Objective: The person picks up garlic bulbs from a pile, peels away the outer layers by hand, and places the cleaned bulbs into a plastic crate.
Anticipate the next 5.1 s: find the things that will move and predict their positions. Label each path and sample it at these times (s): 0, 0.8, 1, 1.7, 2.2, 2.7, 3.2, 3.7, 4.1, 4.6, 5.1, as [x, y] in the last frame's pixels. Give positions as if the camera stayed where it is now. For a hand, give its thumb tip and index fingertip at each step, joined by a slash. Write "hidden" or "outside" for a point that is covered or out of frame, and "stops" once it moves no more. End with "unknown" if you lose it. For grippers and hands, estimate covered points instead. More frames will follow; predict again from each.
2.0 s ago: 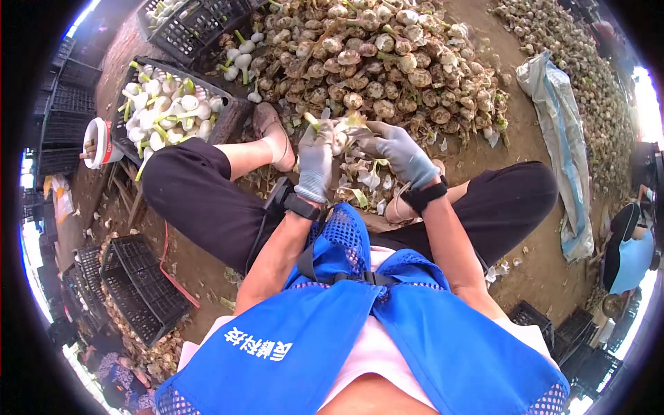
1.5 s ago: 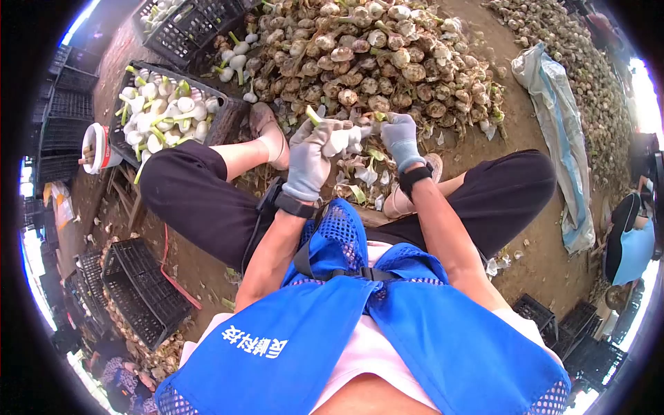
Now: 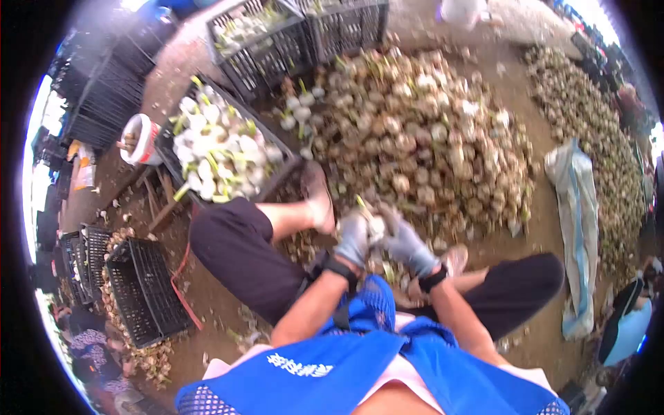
garlic bulb with green stem: hidden hidden hidden [459, 122] [414, 215] [413, 222] [411, 222] [409, 223] [395, 225] [397, 227] [398, 230]
left hand: [369, 210]/[377, 209] [376, 210]/[386, 215] [382, 209]/[394, 213] [375, 209]/[386, 213] [408, 214]/[416, 204] [413, 220]/[418, 211] [406, 217]/[410, 211] [411, 216]/[410, 214] [383, 204]/[397, 221] [388, 206]/[401, 219] [395, 212]/[397, 211]
right hand: [375, 232]/[383, 207] [450, 146]/[458, 136] [458, 139]/[459, 135] [457, 121]/[459, 118] [436, 212]/[429, 207] [431, 215]/[424, 211] [433, 216]/[424, 213] [421, 234]/[416, 225] [409, 235]/[402, 224] [417, 237]/[410, 231] [422, 243]/[416, 237]

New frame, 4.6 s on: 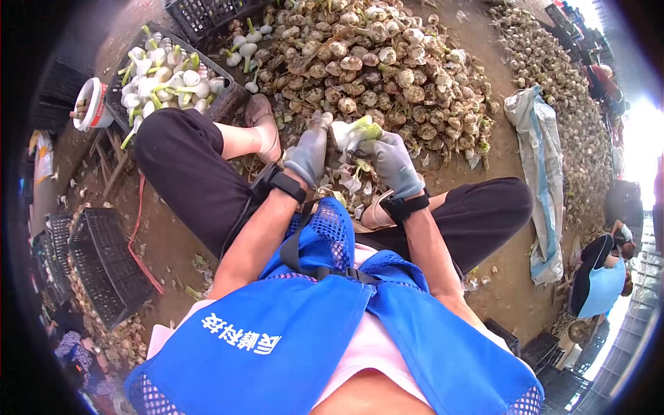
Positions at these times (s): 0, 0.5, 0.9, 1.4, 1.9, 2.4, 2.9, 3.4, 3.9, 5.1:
garlic bulb with green stem: [341, 136] [342, 138] [332, 142] [316, 127] [290, 4] hidden hidden hidden hidden hidden
garlic bulb with green stem: hidden hidden hidden hidden hidden [430, 44] [344, 116] [353, 130] [349, 132] [339, 133]
left hand: [331, 116]/[346, 129] [338, 118]/[340, 119] [324, 118]/[340, 119] [309, 118]/[319, 117] [302, 129]/[307, 134] [320, 130]/[331, 134] [333, 115]/[343, 110] [345, 117]/[350, 119] [352, 123]/[350, 117] [347, 126]/[349, 125]
right hand: [363, 146]/[355, 138] [370, 151]/[362, 145] [372, 145]/[373, 144] [353, 185]/[351, 174] [310, 23]/[306, 19] [417, 58]/[416, 48] [368, 117]/[362, 113] [370, 127]/[362, 124] [360, 137]/[354, 135] [364, 142]/[356, 137]

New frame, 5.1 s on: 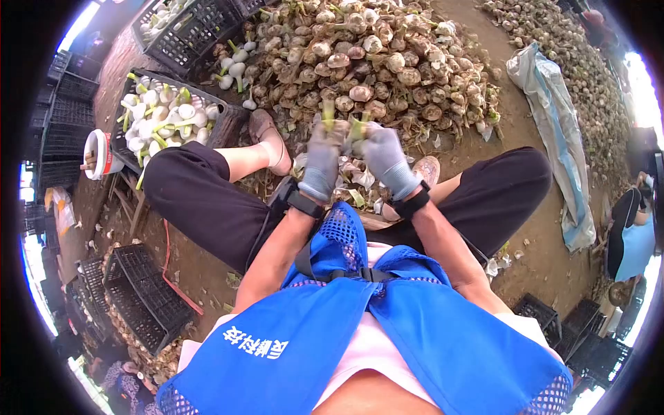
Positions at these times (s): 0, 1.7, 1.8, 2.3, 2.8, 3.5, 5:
garlic bulb with green stem: [335, 135] [223, 21] hidden hidden hidden hidden hidden
garlic bulb with green stem: hidden hidden hidden [340, 96] [347, 134] [345, 134] [344, 129]
left hand: [341, 126]/[344, 124] [304, 136]/[309, 136] [302, 133]/[309, 133] [313, 118]/[331, 120] [350, 130]/[352, 116] [341, 129]/[348, 119] [342, 125]/[343, 114]
right hand: [361, 139]/[352, 135] [237, 45]/[232, 39] [235, 48]/[232, 30] [342, 104]/[344, 85] [365, 118]/[358, 120] [367, 120]/[358, 120] [362, 138]/[350, 134]

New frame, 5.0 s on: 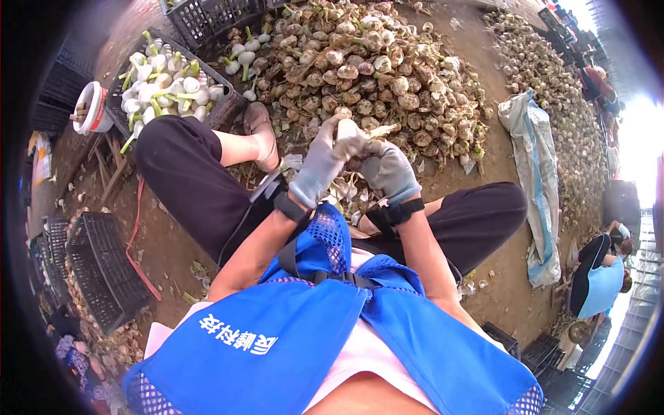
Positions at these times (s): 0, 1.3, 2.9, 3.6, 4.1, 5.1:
garlic bulb with green stem: [350, 135] [343, 153] [321, 136] hidden hidden hidden
garlic bulb with green stem: hidden hidden hidden hidden [332, 138] [354, 139]
left hand: [352, 129]/[351, 120] [341, 131]/[348, 131] [301, 112]/[317, 120] [260, 108]/[269, 103] [323, 119]/[334, 114] [366, 148]/[360, 124]
right hand: [364, 146]/[354, 141] [350, 163]/[349, 160] [345, 178]/[349, 179] [368, 135]/[377, 122] [344, 133]/[343, 128] [374, 130]/[368, 130]

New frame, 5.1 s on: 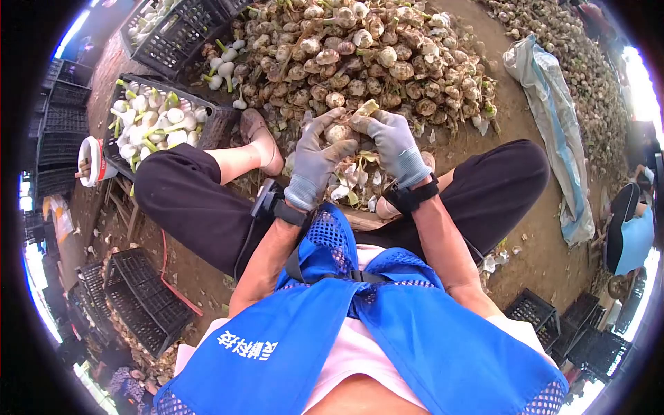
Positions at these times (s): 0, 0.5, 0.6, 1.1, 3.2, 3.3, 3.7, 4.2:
garlic bulb with green stem: [339, 133] [335, 135] [336, 134] [327, 138] [318, 127] [315, 129] [317, 130] [260, 133]
left hand: [353, 141]/[343, 114] [344, 134]/[339, 114] [353, 142]/[340, 114] [302, 122]/[323, 122] [300, 122]/[305, 117] [298, 121]/[303, 116] [300, 121]/[300, 118] [239, 126]/[257, 116]
right hand: [358, 119]/[352, 120] [371, 134]/[361, 129] [366, 134]/[360, 130] [353, 131]/[345, 126] [341, 146]/[330, 146] [349, 127]/[336, 127] [330, 143]/[326, 136] [353, 130]/[357, 134]

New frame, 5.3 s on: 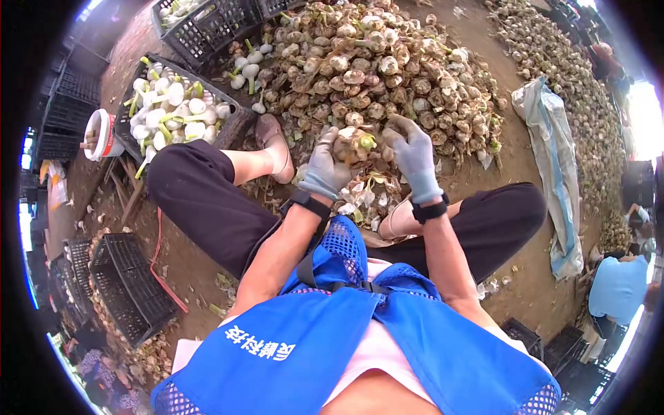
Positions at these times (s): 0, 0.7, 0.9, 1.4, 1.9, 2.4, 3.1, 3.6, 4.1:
large garlic bulb with thick stem: [352, 145] [358, 148] [360, 143] [366, 148] [367, 147] [363, 152] [353, 149] [348, 140] [342, 142]
left hand: [337, 130]/[355, 125] [353, 142]/[351, 134] [371, 152]/[355, 128] [389, 172]/[361, 133] [384, 168]/[363, 132] [371, 159]/[357, 135] [355, 140]/[352, 130] [333, 127]/[342, 128] [328, 126]/[342, 125]
right hand: [384, 138]/[385, 124] [389, 146]/[383, 142] [399, 137]/[388, 135] [388, 141]/[379, 138] [391, 140]/[382, 138] [381, 159]/[376, 149] [373, 163]/[368, 158] [377, 156]/[384, 133] [391, 144]/[391, 131]

